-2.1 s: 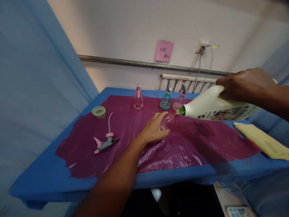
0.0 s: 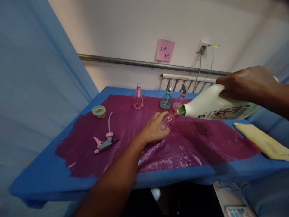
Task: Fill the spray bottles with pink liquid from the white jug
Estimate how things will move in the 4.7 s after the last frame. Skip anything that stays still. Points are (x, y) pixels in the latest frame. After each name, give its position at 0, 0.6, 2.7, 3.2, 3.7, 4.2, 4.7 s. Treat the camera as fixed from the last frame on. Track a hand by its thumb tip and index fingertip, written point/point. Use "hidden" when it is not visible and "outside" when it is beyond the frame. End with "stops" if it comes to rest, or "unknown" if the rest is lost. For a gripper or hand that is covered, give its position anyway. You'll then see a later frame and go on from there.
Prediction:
white detergent jug: (217, 104) (216, 104) (215, 111) stops
grey and pink spray head: (106, 143) (106, 143) (106, 143) (102, 149) (169, 69) (179, 84) (172, 104)
right hand: (224, 92)/(223, 91) (224, 92)/(223, 91) (132, 148)/(128, 149) (106, 145)/(107, 147) (159, 85)/(159, 77) (171, 99)/(170, 94) (169, 112)/(166, 109)

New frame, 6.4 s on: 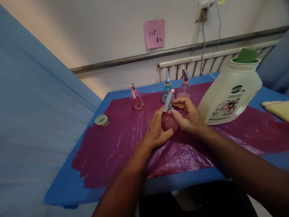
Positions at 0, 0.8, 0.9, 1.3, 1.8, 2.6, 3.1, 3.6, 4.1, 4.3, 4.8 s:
clear pink spray bottle: (169, 122) (169, 122) (169, 122) (169, 122) (169, 122) (169, 122) (170, 121) (166, 120) (153, 101) stops
grey and pink spray head: (169, 101) (168, 101) (168, 101) (168, 101) (168, 101) (169, 101) (170, 100) (162, 97) (150, 84) stops
left hand: (172, 128)/(167, 106) (172, 128)/(167, 104) (171, 128)/(167, 103) (173, 128)/(167, 103) (172, 128)/(167, 103) (171, 129)/(167, 103) (173, 128)/(163, 102) (148, 112)/(147, 106) (141, 111)/(141, 109) (144, 112)/(142, 109) (147, 110)/(145, 109)
right hand: (171, 112)/(173, 105) (170, 114)/(169, 98) (169, 114)/(170, 98) (169, 114)/(168, 96) (170, 114)/(170, 95) (169, 114)/(170, 96) (168, 114)/(171, 100) (159, 108)/(163, 91) (150, 92)/(150, 78) (151, 90)/(150, 83) (147, 91)/(133, 82)

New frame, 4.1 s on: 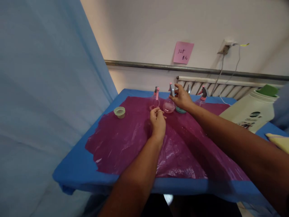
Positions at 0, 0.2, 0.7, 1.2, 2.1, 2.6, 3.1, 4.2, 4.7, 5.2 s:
clear pink spray bottle: (155, 104) (155, 104) (155, 104) (155, 105) (181, 124) (180, 126) (181, 127) (182, 129) (180, 129) (183, 129)
grey and pink spray head: (157, 92) (157, 92) (157, 92) (156, 96) (185, 111) (187, 110) (186, 113) (193, 115) (190, 114) (194, 115)
left hand: (160, 111)/(159, 109) (162, 113)/(161, 109) (165, 112)/(163, 110) (158, 111)/(157, 108) (190, 126)/(187, 114) (188, 128)/(185, 113) (192, 129)/(187, 116) (193, 129)/(188, 117) (193, 131)/(187, 116) (190, 129)/(188, 117)
right hand: (170, 97)/(173, 85) (170, 95)/(171, 89) (172, 95)/(162, 84) (159, 94)/(153, 95) (188, 110)/(180, 109) (192, 115)/(203, 100) (188, 118)/(192, 104) (189, 119)/(193, 103) (187, 121)/(191, 106) (189, 120)/(193, 106)

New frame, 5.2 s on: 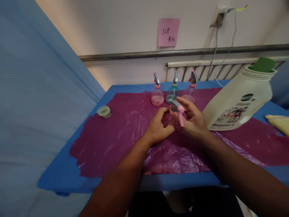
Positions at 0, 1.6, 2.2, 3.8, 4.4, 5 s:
white detergent jug: (240, 100) (240, 100) (231, 102) (233, 103) (235, 99) (235, 97)
clear pink spray bottle: (172, 124) (171, 116) stops
grey and pink spray head: (177, 109) (101, 154) stops
left hand: (175, 124)/(173, 111) (176, 129)/(169, 106) (173, 127)/(167, 109) (170, 125)/(170, 106) stops
right hand: (172, 116)/(176, 98) (140, 145)/(130, 134) (238, 106)/(244, 103) (244, 85)/(243, 82) (243, 83)/(245, 80) (244, 80)/(245, 76)

